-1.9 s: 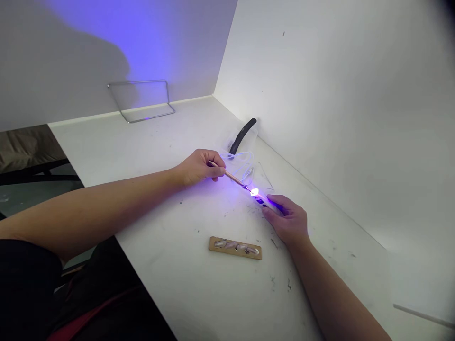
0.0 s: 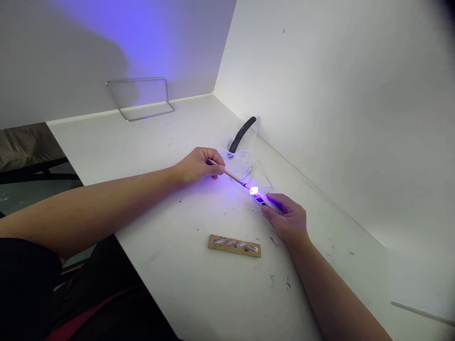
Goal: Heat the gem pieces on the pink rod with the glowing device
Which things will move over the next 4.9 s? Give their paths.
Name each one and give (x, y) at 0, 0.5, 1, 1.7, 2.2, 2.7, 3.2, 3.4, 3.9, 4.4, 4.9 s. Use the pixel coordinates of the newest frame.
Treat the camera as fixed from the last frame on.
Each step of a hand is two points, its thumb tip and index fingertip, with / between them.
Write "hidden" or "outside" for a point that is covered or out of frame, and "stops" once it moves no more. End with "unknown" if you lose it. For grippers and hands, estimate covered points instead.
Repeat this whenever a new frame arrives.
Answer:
white pen-shaped UV lamp: (267, 203) (267, 202) (267, 202) (266, 203) (267, 203) (267, 202) (264, 205) (259, 207) (234, 207) (178, 195) (178, 195)
left hand: (224, 171)/(222, 169) (224, 172)/(222, 170) (223, 174)/(222, 170) (223, 171)/(222, 169) (224, 172)/(222, 170) (223, 172)/(222, 170) (221, 169)/(220, 166) (220, 169)/(219, 164) (218, 168)/(218, 164) (218, 169)/(217, 163) (218, 165)/(215, 158)
right hand: (263, 206)/(266, 195) (263, 206)/(266, 196) (263, 206)/(266, 196) (264, 206)/(266, 196) (264, 206)/(266, 197) (264, 206)/(266, 197) (264, 206)/(267, 196) (264, 206)/(268, 195) (260, 204)/(263, 194) (260, 200)/(272, 182) (243, 186)/(241, 175)

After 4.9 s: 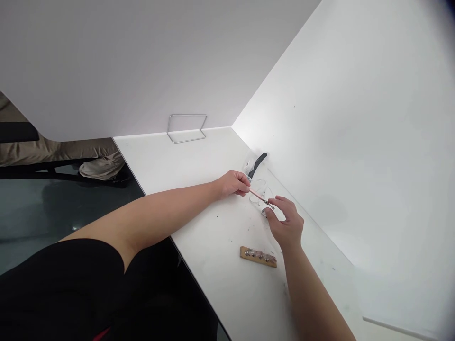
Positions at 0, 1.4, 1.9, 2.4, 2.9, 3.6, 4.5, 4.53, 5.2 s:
thin pink rod: (255, 194) (251, 193) (251, 193) (252, 188) (254, 190) (250, 180) (249, 185) stops
left hand: (249, 191)/(248, 185) (249, 190)/(249, 185) (249, 189)/(249, 183) (247, 184)/(246, 180) (248, 187)/(248, 183) (245, 178)/(244, 175) (244, 183)/(243, 180) stops
right hand: (269, 209)/(269, 201) (262, 209)/(273, 194) (259, 207)/(271, 190) (261, 200)/(276, 187) (267, 201)/(278, 187) (274, 202)/(287, 189) (281, 264)/(281, 240) (281, 264)/(281, 239) (278, 262)/(271, 239)

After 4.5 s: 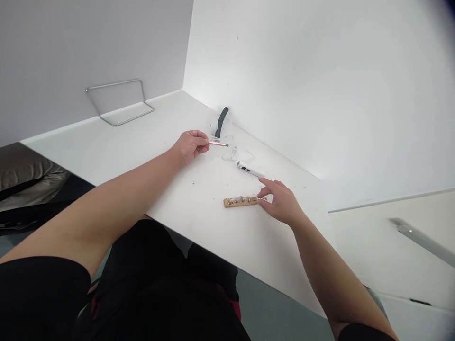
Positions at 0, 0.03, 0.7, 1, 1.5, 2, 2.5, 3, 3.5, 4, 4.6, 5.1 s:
thin pink rod: (214, 143) (214, 144) (213, 144) (214, 144) (214, 144) (213, 144) (214, 144) (214, 145) (216, 148) (217, 150) (224, 156) (228, 164)
left hand: (208, 143)/(206, 140) (208, 143)/(205, 140) (208, 143)/(206, 140) (208, 143)/(206, 140) (209, 143)/(206, 140) (209, 143)/(206, 140) (209, 144)/(206, 141) (210, 144)/(206, 142) (211, 148)/(207, 145) (213, 151)/(208, 148) (220, 156)/(216, 154) (223, 163)/(220, 160)
right hand: (261, 199)/(257, 180) (260, 199)/(256, 180) (258, 198)/(249, 183) (258, 198)/(249, 184) (258, 198)/(247, 185) (259, 201)/(247, 184) (258, 203)/(249, 185) (258, 202)/(253, 185) (258, 203)/(255, 187) stops

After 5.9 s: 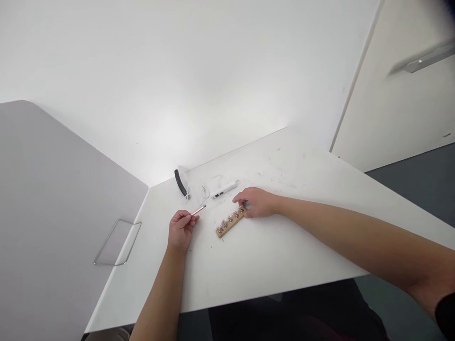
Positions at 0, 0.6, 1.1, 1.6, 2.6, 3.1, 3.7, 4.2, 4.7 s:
thin pink rod: (195, 212) (197, 213) (196, 209) (199, 209) (208, 214) stops
left hand: (191, 216)/(188, 216) (192, 217)/(190, 215) (192, 214)/(191, 210) (194, 213)/(196, 211) (202, 215)/(204, 214) stops

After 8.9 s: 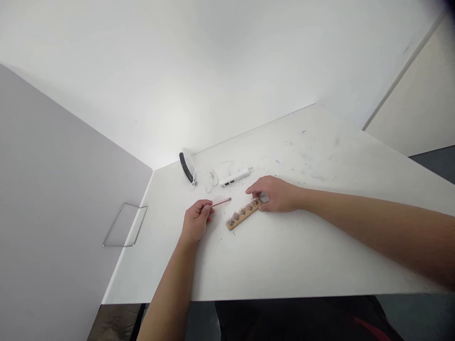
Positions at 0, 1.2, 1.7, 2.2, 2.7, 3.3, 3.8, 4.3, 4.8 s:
thin pink rod: (217, 204) (216, 204) (216, 204) (216, 204) (216, 204) (216, 205) (217, 204) (203, 200) (195, 199)
left hand: (210, 205)/(212, 204) (209, 205)/(211, 204) (209, 204)/(211, 203) (208, 205)/(211, 203) (209, 205)/(211, 203) (209, 205)/(211, 203) (209, 206)/(211, 203) (197, 203)/(200, 201) (191, 205)/(192, 201)

